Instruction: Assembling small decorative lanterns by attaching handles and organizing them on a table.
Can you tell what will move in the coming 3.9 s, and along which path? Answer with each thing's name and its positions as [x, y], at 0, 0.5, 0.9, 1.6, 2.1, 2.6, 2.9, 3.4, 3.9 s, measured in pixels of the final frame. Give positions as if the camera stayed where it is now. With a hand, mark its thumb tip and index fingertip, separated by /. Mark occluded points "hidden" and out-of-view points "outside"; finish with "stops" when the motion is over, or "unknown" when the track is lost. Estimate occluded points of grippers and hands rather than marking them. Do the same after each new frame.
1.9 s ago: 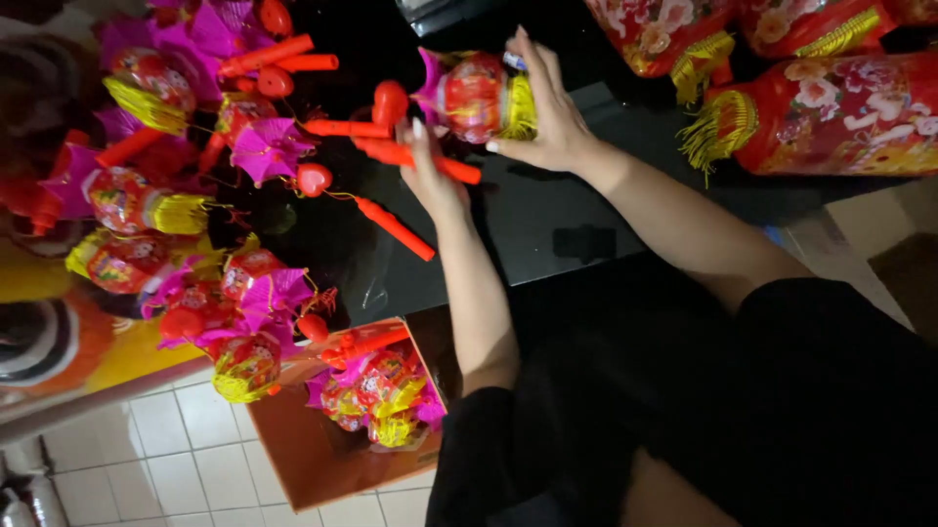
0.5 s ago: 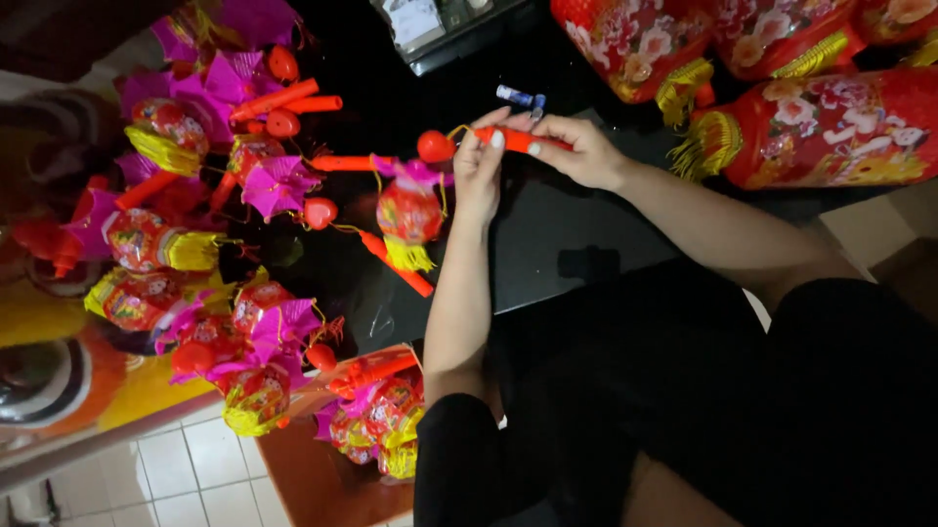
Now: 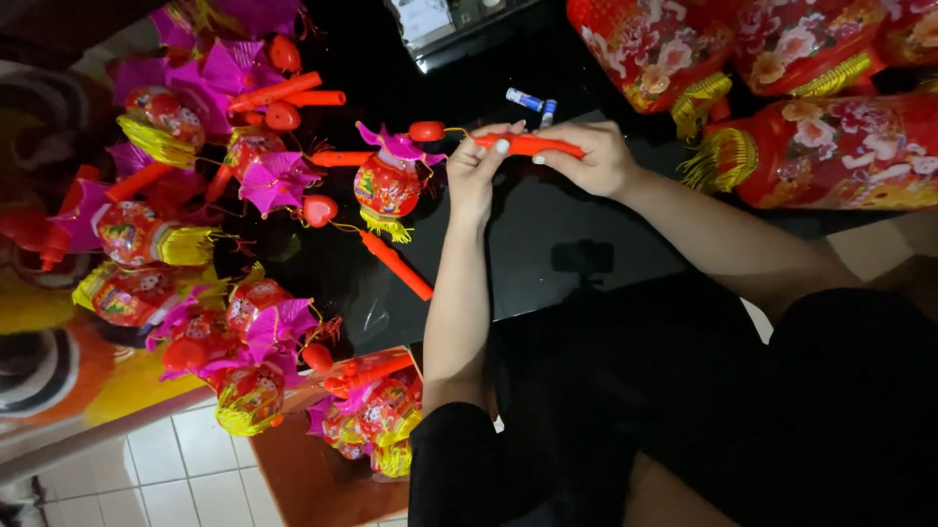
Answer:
red plastic lantern handle tube: [539, 146] [539, 147] [536, 146] [527, 148] [527, 144] [529, 144] [526, 141] [518, 134] [495, 165]
left hand: [507, 143]/[509, 124] [489, 136]/[492, 122] [481, 141]/[485, 129] [480, 135]/[480, 124] [477, 134]/[477, 125] [475, 134]/[473, 126] [468, 133]/[470, 128] [486, 140]/[495, 137] [466, 136]/[487, 137]
right hand: [539, 150]/[530, 136] [545, 146]/[545, 121] [558, 144]/[546, 121] [545, 146]/[536, 149] [547, 141]/[545, 148] [544, 142]/[545, 151] [541, 148]/[537, 131] [539, 152]/[526, 133] [541, 144]/[542, 134]

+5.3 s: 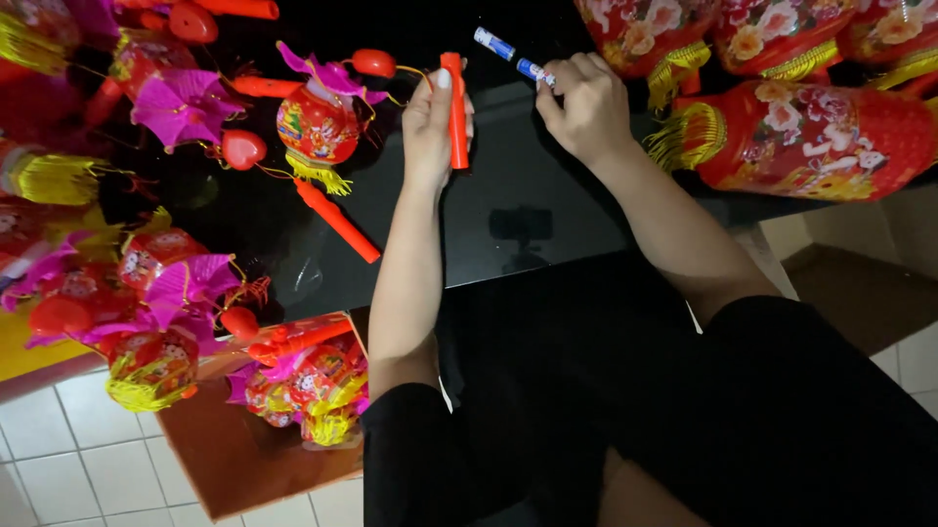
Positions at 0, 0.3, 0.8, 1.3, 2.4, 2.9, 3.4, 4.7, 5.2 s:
red plastic lantern handle tube: [454, 111] [472, 121] [483, 130] [472, 122] [475, 108] [471, 106] [455, 70] [499, 77] [517, 109]
blue and white battery: [494, 44] [494, 44] [494, 44] [494, 44] [501, 41] [494, 51] [435, 35] hidden hidden
left hand: [442, 76]/[464, 70] [472, 92]/[482, 84] [498, 123]/[495, 120] [472, 94]/[478, 116] [482, 85]/[474, 109] [478, 79]/[477, 102] [434, 59]/[449, 42] [474, 66]/[463, 38] [479, 78]/[467, 57]
right hand: [543, 79]/[546, 70] [541, 70]/[535, 49] [546, 81]/[532, 65] [508, 58]/[510, 16] [510, 26]/[516, 18] [490, 55]/[496, 39] [458, 102]/[460, 47] [517, 75]/[502, 55] [512, 79]/[491, 112]

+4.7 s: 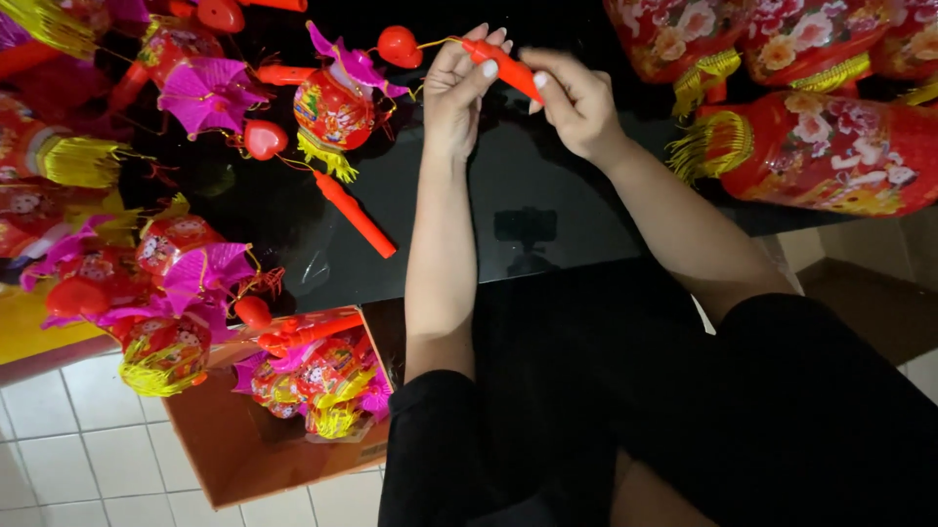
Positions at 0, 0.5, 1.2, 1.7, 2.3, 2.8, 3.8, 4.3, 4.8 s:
small red lantern with pink top and yellow tassel: [334, 108] [336, 106] [343, 102] [374, 92] [398, 80] [418, 79] [503, 91] [512, 113] [507, 114]
red plastic lantern handle tube: [520, 78] [536, 110] [535, 108] [538, 109] [538, 117] [549, 81] [563, 88] [570, 117] [560, 109]
left hand: [495, 66]/[486, 38] [500, 78]/[490, 57] [504, 64]/[509, 25] [509, 85]/[516, 42] [513, 103]/[524, 48] [550, 140]/[557, 60] [516, 129]/[491, 62] [494, 135]/[500, 82] [518, 147]/[508, 78]
right hand: [539, 77]/[525, 56] [533, 81]/[510, 112] [537, 72]/[508, 105] [541, 86]/[512, 126] [544, 95]/[518, 141] [560, 66]/[542, 106] [566, 72]/[550, 61] [579, 80]/[578, 111] [561, 73]/[545, 80]

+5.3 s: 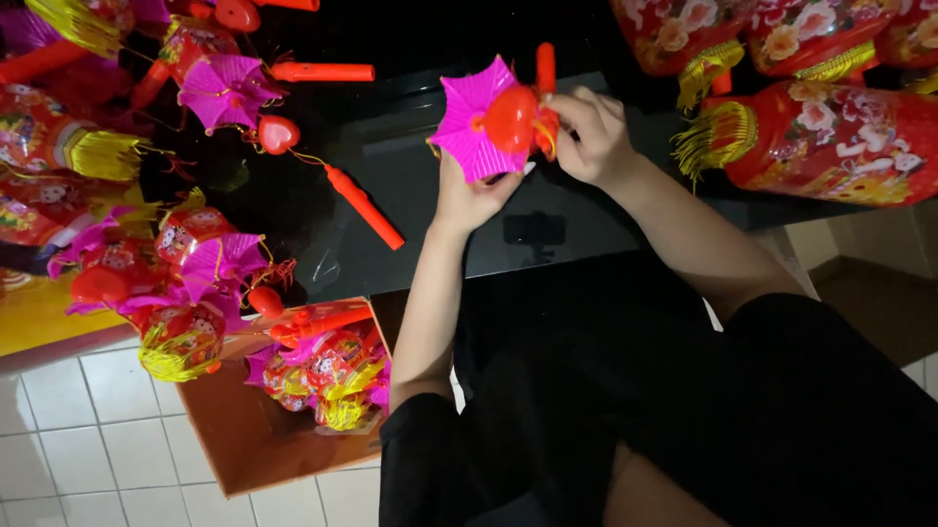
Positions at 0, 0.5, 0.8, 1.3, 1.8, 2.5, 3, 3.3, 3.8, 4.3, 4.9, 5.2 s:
small red lantern with pink top and yellow tassel: [488, 129] [522, 195] [525, 188] [479, 155] [510, 161] [526, 141] [532, 130] [517, 159] [518, 146] [517, 134] [501, 157] [464, 146]
red plastic lantern handle tube: [547, 85] [574, 138] [578, 135] [565, 136] [561, 146] [577, 128] [584, 122] [555, 146] [562, 131] [568, 118] [545, 137] [535, 141]
left hand: [528, 165]/[508, 131] [545, 210]/[520, 156] [554, 212]/[525, 143] [440, 162]/[468, 143] [482, 185]/[482, 143] [536, 201]/[540, 194] [417, 195]/[452, 172] [509, 164]/[455, 115] [525, 139]/[527, 139] [505, 182]/[510, 182] [525, 191]/[452, 112] [464, 151]/[389, 120]
right hand: [552, 110]/[551, 101] [584, 195]/[571, 211] [608, 227]/[587, 172] [581, 84]/[551, 99] [558, 114]/[526, 102] [548, 159]/[550, 88] [562, 147]/[556, 77] [518, 211]/[533, 143] [523, 192]/[531, 118] [530, 180]/[542, 104] [509, 192]/[513, 121] [513, 169]/[501, 115]

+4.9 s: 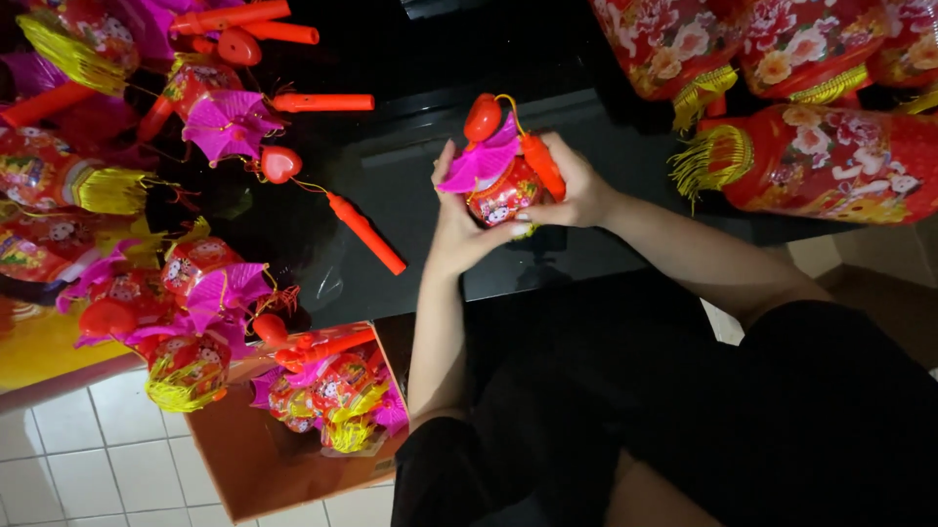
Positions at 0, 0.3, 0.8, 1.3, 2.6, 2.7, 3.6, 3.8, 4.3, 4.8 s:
small red lantern with pink top and yellow tassel: [501, 187] [464, 177] [455, 176] [412, 134] [395, 132] stops
red plastic lantern handle tube: [544, 167] [534, 170] [570, 167] [566, 157] [555, 114] [545, 117] [545, 118] [552, 119] [552, 126] [544, 125]
left hand: [525, 222]/[452, 146] [465, 181]/[391, 153] [582, 214]/[580, 221] [527, 141]/[525, 107] [511, 125]/[501, 105] [513, 127]/[502, 106] [507, 122]/[499, 107] [509, 122]/[503, 107] [506, 124]/[502, 110] [496, 120]/[498, 104]
right hand: [510, 221]/[512, 152] [513, 198]/[500, 147] [557, 127]/[541, 114] [545, 137]/[534, 115] [572, 104]/[562, 97] [584, 89]/[561, 97] [576, 93]/[562, 106] [567, 102]/[564, 111] [566, 102]/[560, 115] [557, 128]/[561, 120]

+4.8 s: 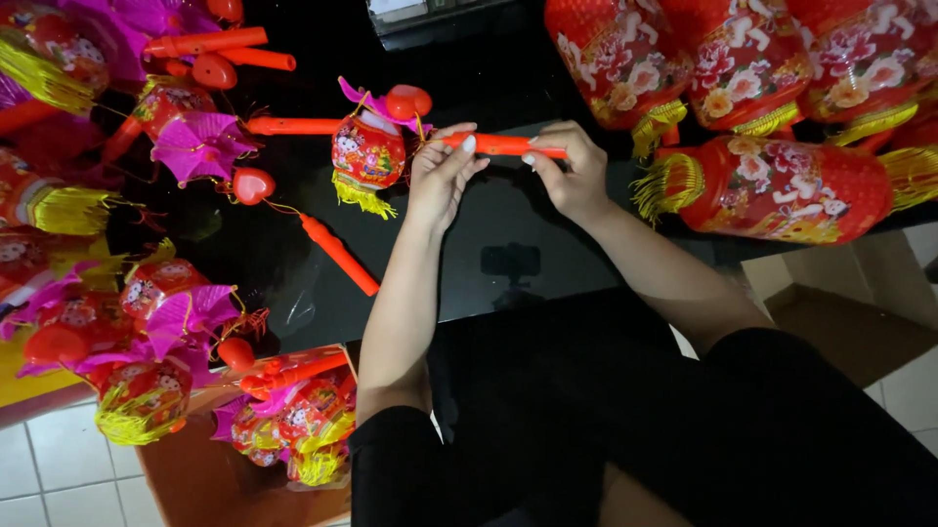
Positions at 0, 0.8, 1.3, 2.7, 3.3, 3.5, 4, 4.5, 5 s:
small red lantern with pink top and yellow tassel: [368, 152] [365, 149] [365, 146] [367, 140] stops
red plastic lantern handle tube: [517, 146] [501, 166] [495, 197] [501, 123] [543, 127] [512, 150] [512, 155] [528, 147] [533, 154]
blue and white battery: hidden [460, 140] [457, 153] [497, 136] [508, 128] stops
left hand: [471, 141]/[473, 126] [438, 115]/[463, 130] [437, 119]/[456, 127] [468, 120]/[462, 117] [467, 120]/[477, 105] [463, 125]/[473, 109] [459, 128]/[463, 113] [479, 128]/[475, 109] [486, 136]/[480, 111]
right hand: [529, 149]/[533, 141] [512, 184]/[514, 178] [492, 205]/[498, 185] [492, 144]/[490, 94] [548, 145]/[555, 123] [528, 176]/[530, 168] [527, 177]/[528, 172] [555, 155]/[548, 143] [543, 162]/[557, 164]

